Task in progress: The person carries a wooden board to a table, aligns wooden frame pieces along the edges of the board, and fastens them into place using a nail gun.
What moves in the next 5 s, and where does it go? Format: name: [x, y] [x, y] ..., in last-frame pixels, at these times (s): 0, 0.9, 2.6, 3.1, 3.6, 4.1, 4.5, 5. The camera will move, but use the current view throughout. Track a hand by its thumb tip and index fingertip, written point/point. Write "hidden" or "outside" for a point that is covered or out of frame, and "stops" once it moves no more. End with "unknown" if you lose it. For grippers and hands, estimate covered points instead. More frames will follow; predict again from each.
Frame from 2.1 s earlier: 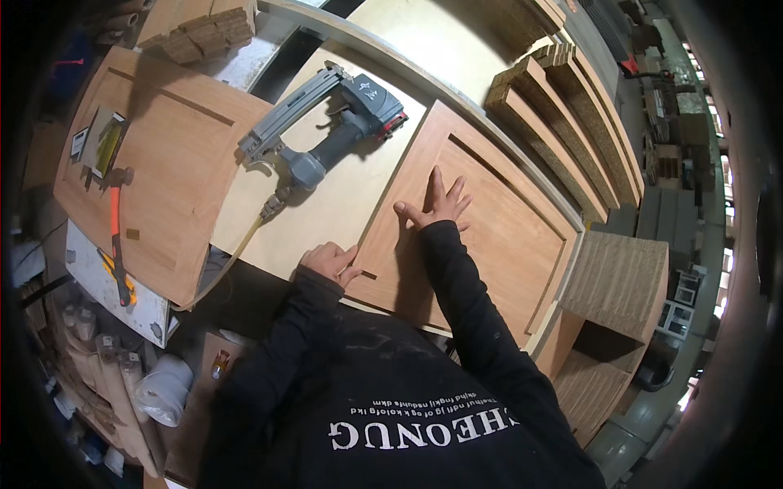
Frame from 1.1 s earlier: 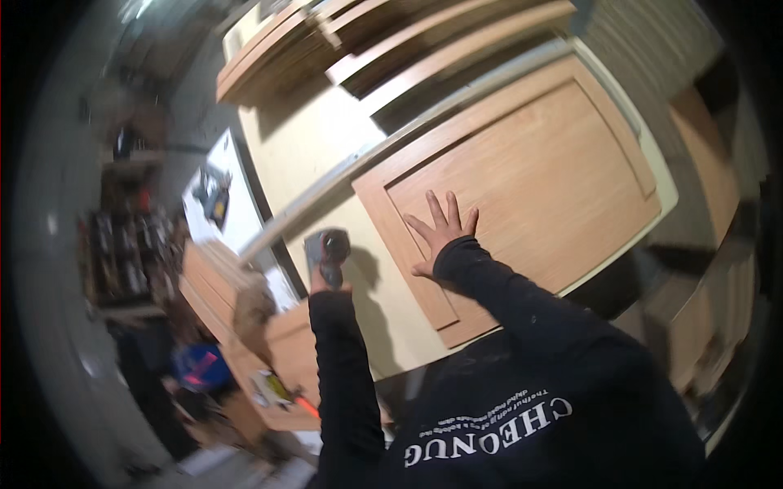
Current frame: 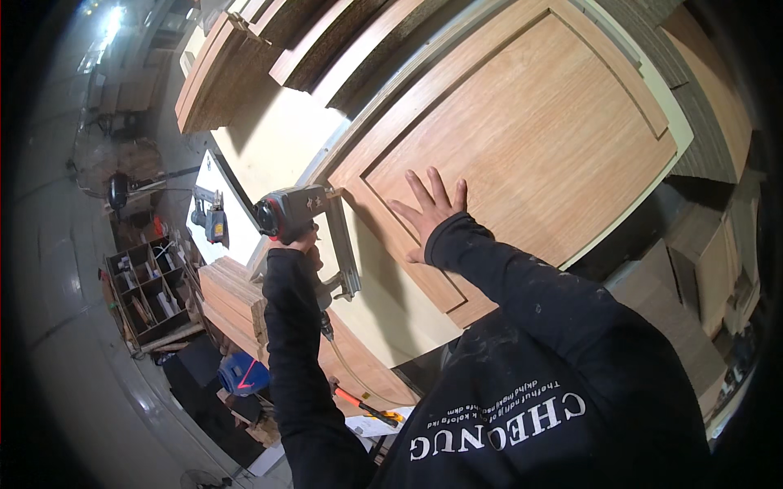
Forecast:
grey pneumatic nail gun: [311, 232] [318, 228] [366, 278] [355, 289] [367, 297] [418, 333] [420, 335] [408, 344]
left hand: [313, 227]/[312, 226] [326, 225]/[322, 225] [375, 283]/[372, 274] [363, 298]/[359, 287] [376, 305]/[374, 294] [424, 352]/[420, 333] [428, 349]/[425, 326] [420, 359]/[407, 336]

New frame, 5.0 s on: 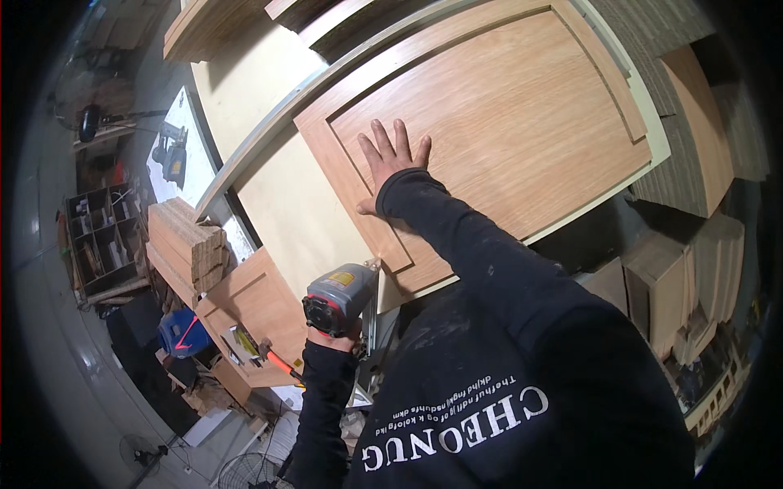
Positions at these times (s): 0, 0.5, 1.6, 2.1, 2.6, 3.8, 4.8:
grey pneumatic nail gun: [346, 304] [347, 305] [282, 317] stops
long wooden frame strip: outside outside outside outside [639, 145] [604, 236] [566, 218]
left hand: [357, 323]/[346, 296] [359, 325]/[349, 300] [283, 229]/[261, 216] [353, 38]/[330, 24] [434, 244]/[425, 211] [401, 277]/[366, 264] [388, 276]/[351, 261]

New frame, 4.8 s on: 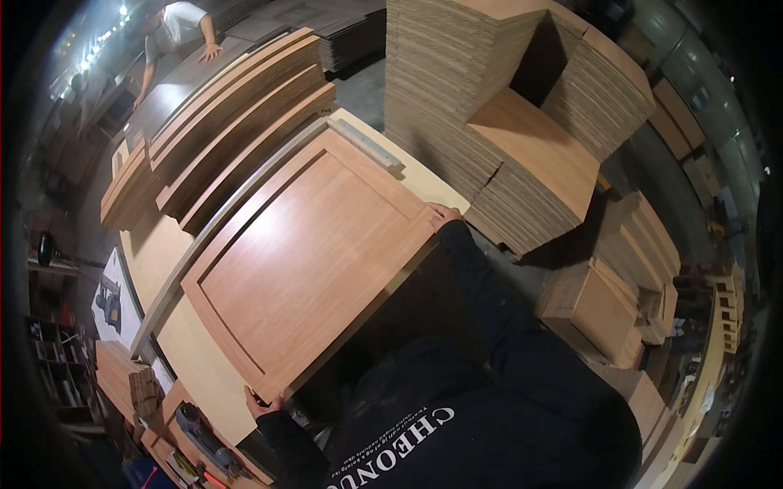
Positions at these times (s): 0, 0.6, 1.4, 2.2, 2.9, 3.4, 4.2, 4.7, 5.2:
long wooden frame strip: [357, 304] [368, 300] [369, 298] [367, 303] [380, 305] [359, 305] [364, 304] [366, 307] [373, 305]
left hand: [279, 392]/[249, 384] [294, 384]/[267, 371] [295, 385]/[265, 375] [283, 391]/[257, 380] [292, 388]/[267, 376] [292, 384]/[263, 372] [298, 384]/[265, 371] [303, 384]/[268, 373] [229, 427]/[206, 424]
right hand: [433, 219]/[432, 205] [457, 202]/[452, 188] [458, 201]/[453, 188] [442, 214]/[439, 201] [458, 205]/[456, 190] [326, 356]/[301, 330] [310, 370]/[279, 355] [310, 372]/[268, 351] [308, 372]/[265, 347]

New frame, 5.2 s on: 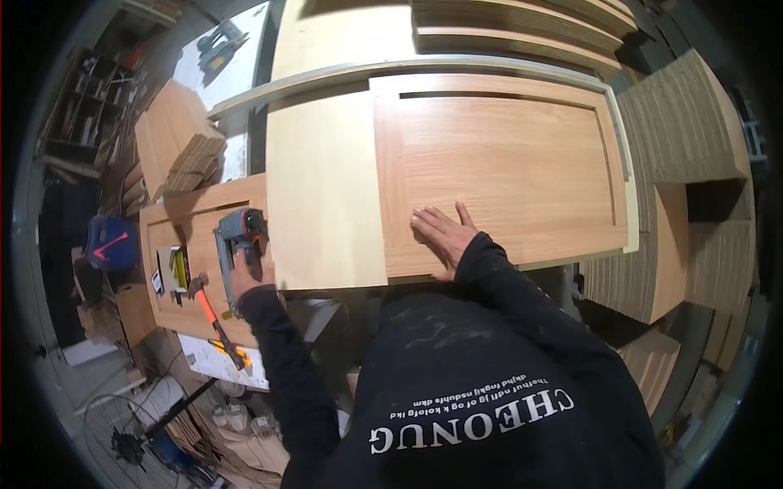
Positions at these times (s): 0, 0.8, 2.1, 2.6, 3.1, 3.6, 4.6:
grey pneumatic nail gun: [241, 248] [285, 287] hidden [345, 279] [337, 307] [347, 307] [519, 287]
left hand: [274, 265]/[246, 248] [291, 303]/[294, 280] unknown

